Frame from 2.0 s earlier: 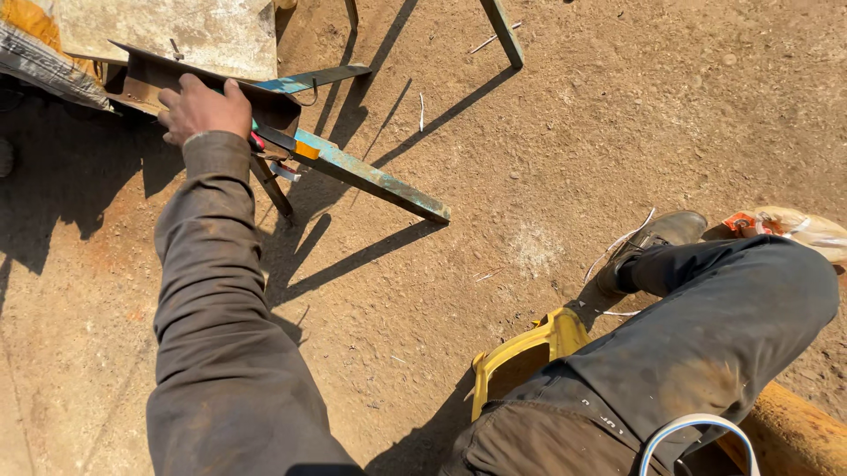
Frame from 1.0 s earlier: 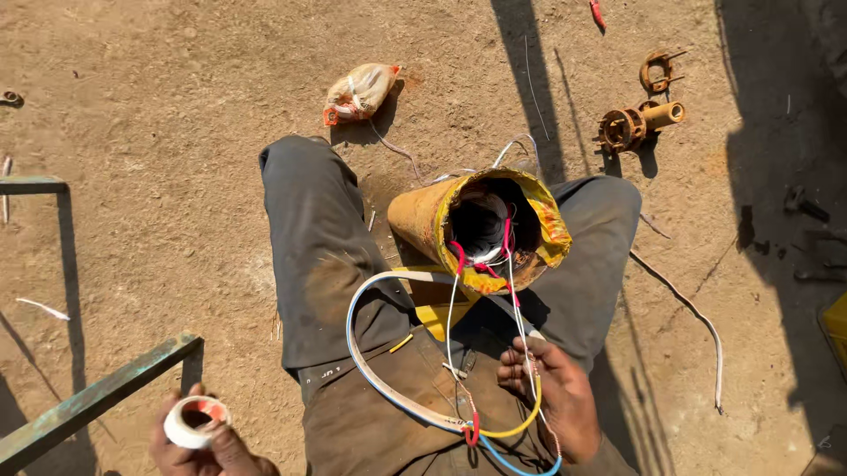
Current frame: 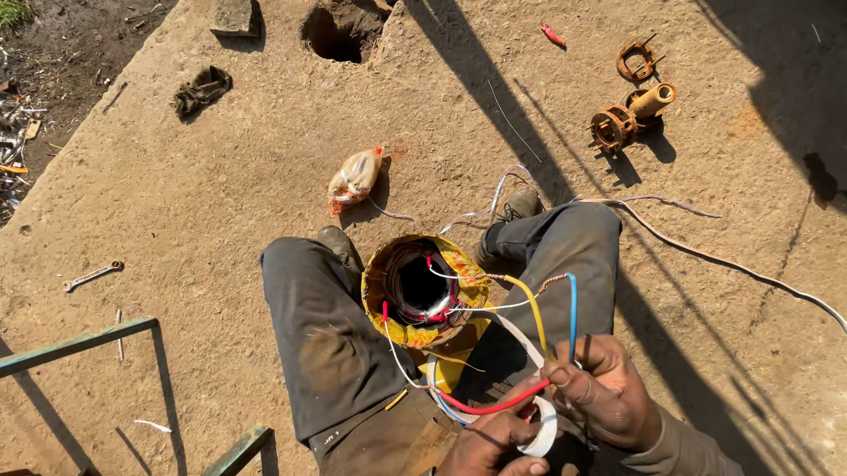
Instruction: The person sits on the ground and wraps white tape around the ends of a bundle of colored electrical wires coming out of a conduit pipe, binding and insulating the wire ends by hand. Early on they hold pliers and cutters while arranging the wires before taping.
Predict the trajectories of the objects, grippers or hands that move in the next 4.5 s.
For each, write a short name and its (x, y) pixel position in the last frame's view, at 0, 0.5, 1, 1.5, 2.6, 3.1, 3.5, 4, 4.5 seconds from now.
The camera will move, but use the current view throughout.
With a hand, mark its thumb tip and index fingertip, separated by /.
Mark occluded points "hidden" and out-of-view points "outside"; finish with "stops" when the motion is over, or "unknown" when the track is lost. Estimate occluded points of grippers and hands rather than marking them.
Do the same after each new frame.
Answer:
white tape roll: (536, 427) (521, 432) (504, 438) (485, 444) (474, 416) (473, 422) (467, 427) (475, 422) (521, 386)
cable with red, yellow and blue wires: (545, 370) (619, 304) (584, 348) (567, 359) (567, 359) (567, 359) (567, 359) (567, 359) (576, 376)
left hand: (536, 452)/(529, 430) (595, 447)/(579, 448) unknown
right hand: (568, 367)/(572, 389) (612, 284)/(627, 311) (543, 408)/(572, 397) (503, 450)/(490, 409) (466, 459)/(467, 422) (468, 466)/(465, 426) (464, 455)/(462, 428) (476, 459)/(477, 426) (537, 420)/(533, 389)

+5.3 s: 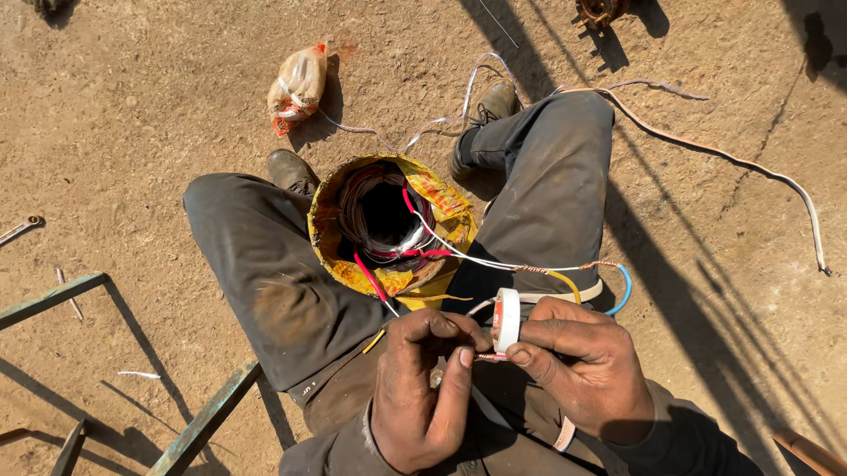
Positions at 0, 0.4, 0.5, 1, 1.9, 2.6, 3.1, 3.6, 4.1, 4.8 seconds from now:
white tape roll: (506, 321) (506, 311) (502, 307) (523, 365) (493, 371) (466, 325) (469, 397) (479, 335) (443, 369) (471, 341)
cable with red, yellow and blue wires: (580, 303) (578, 292) (578, 289) (584, 306) (592, 313) (581, 324) (579, 312) (584, 317) (577, 317) (585, 308)
left hand: (469, 362)/(452, 334) (485, 368)/(502, 341) (485, 363)/(492, 333) (481, 385)/(475, 368) (483, 408)/(500, 360) (485, 361)/(468, 314) (476, 410)/(488, 340) (476, 361)/(454, 274) (485, 412)/(470, 314) (485, 385)/(462, 279)
right hand: (514, 354)/(503, 333) (516, 335)/(501, 317) (512, 335)/(500, 315) (525, 396)/(513, 375) (517, 345)/(518, 329) (503, 365)/(500, 345) (501, 349)/(498, 334) (505, 361)/(505, 349) (496, 359)/(490, 337) (509, 352)/(507, 335)

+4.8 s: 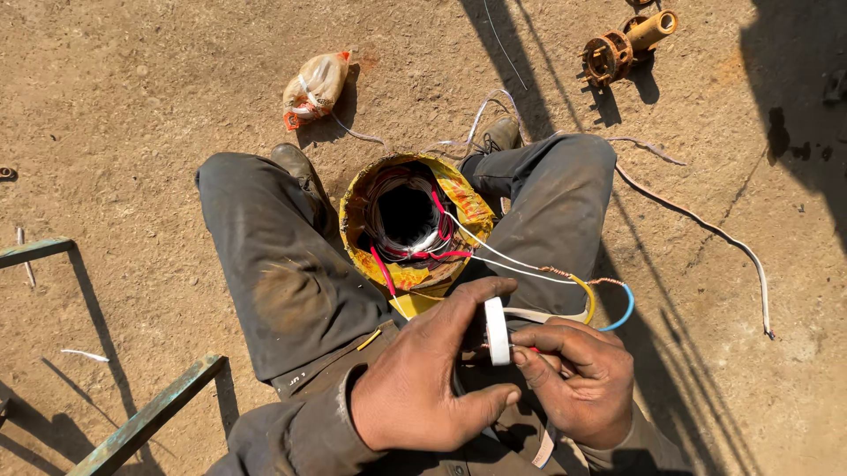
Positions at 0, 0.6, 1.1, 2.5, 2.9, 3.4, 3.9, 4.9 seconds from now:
white tape roll: (496, 332) (497, 330) (477, 331) (499, 333) (479, 331) (501, 319) (485, 329) (471, 344)
left hand: (504, 372)/(494, 278) (498, 368)/(489, 302) (509, 383)/(498, 289) (503, 362)/(490, 250) (501, 380)/(498, 308) (502, 357)/(487, 308) (508, 379)/(498, 301) (488, 382)/(481, 295)

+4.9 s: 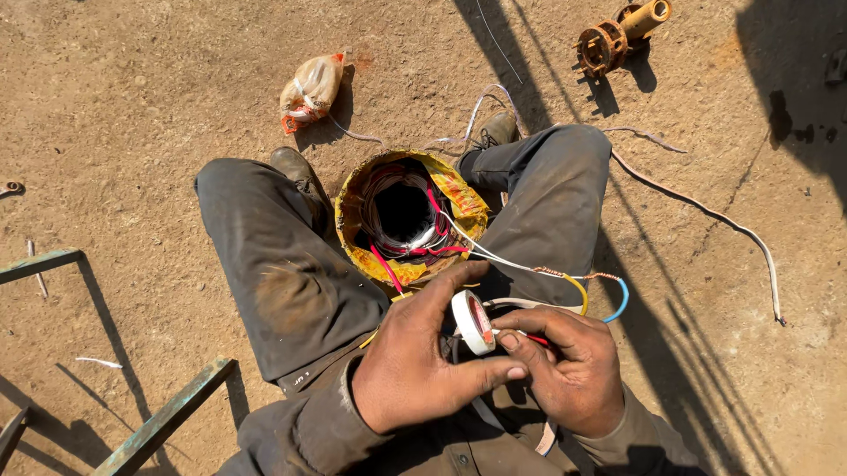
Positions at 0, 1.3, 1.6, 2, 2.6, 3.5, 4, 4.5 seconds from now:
white tape roll: (472, 323) (470, 345) (476, 310) (475, 324) (481, 312) (466, 353) (477, 327) (483, 310)
left hand: (490, 358)/(480, 276) (490, 366)/(493, 300) (487, 362)/(486, 327) (493, 361)/(483, 287) (480, 388)/(483, 337) (476, 365)/(494, 320) (461, 334)/(477, 283) (468, 335)/(467, 297)

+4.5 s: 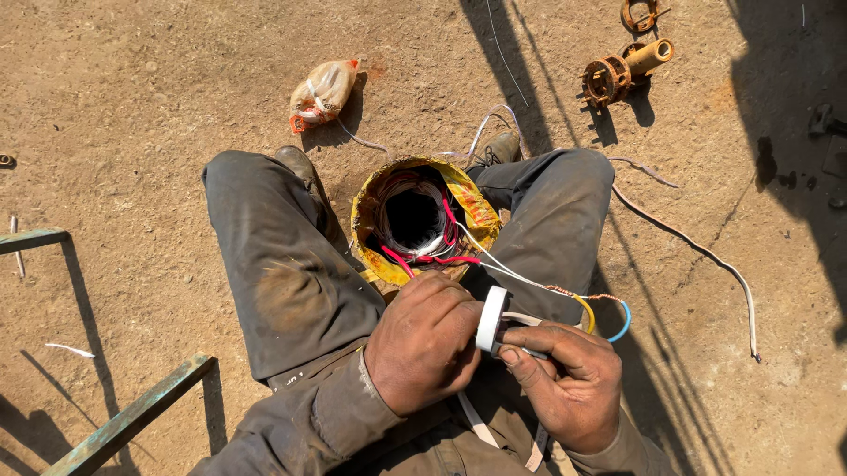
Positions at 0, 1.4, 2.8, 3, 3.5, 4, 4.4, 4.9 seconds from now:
white tape roll: (492, 320) (485, 308) (484, 321) (479, 384) (497, 326) (480, 331) (476, 360) (476, 394)
cable with red, yellow and blue wires: (589, 328) (585, 330) (590, 342) (597, 348) (587, 339) (586, 344) (583, 351) (589, 351)
left hand: (477, 343)/(479, 306) (480, 356)/(458, 340) (476, 372)/(470, 343) (468, 371)/(465, 350) (465, 385)/(474, 354) (474, 380)/(468, 355) (468, 393)/(439, 365) (470, 385)/(456, 359)
right hand: (507, 350)/(510, 333) (493, 367)/(492, 328) (491, 365)/(485, 336) (503, 379)/(491, 366) (497, 378)/(487, 358) (485, 380)/(481, 351) (504, 395)/(496, 378) (498, 395)/(494, 395)

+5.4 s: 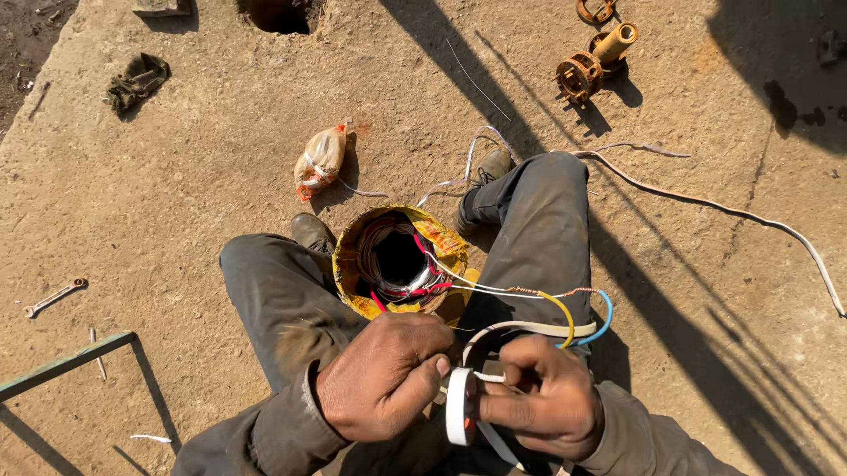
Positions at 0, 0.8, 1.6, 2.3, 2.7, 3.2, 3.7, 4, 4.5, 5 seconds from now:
white tape roll: (461, 406) (473, 355) (481, 336) (501, 347) (480, 346) (491, 354) (495, 381) (519, 346) (503, 347) (505, 350)
left hand: (454, 383)/(444, 368) (471, 401)/(439, 373) (469, 384)/(455, 364) (472, 389)/(457, 369) (483, 402)/(465, 374) (484, 415)/(469, 375) (489, 413)/(477, 374) (484, 396)/(475, 376) (490, 404)/(487, 374) (499, 397)/(495, 368)
right hand: (487, 396)/(477, 392) (507, 397)/(498, 384) (488, 379)/(485, 353) (498, 390)/(496, 374) (500, 400)/(497, 372) (526, 393)/(524, 384) (535, 411)/(518, 404) (514, 393)/(506, 375) (512, 388)/(507, 360) (517, 395)/(510, 365)

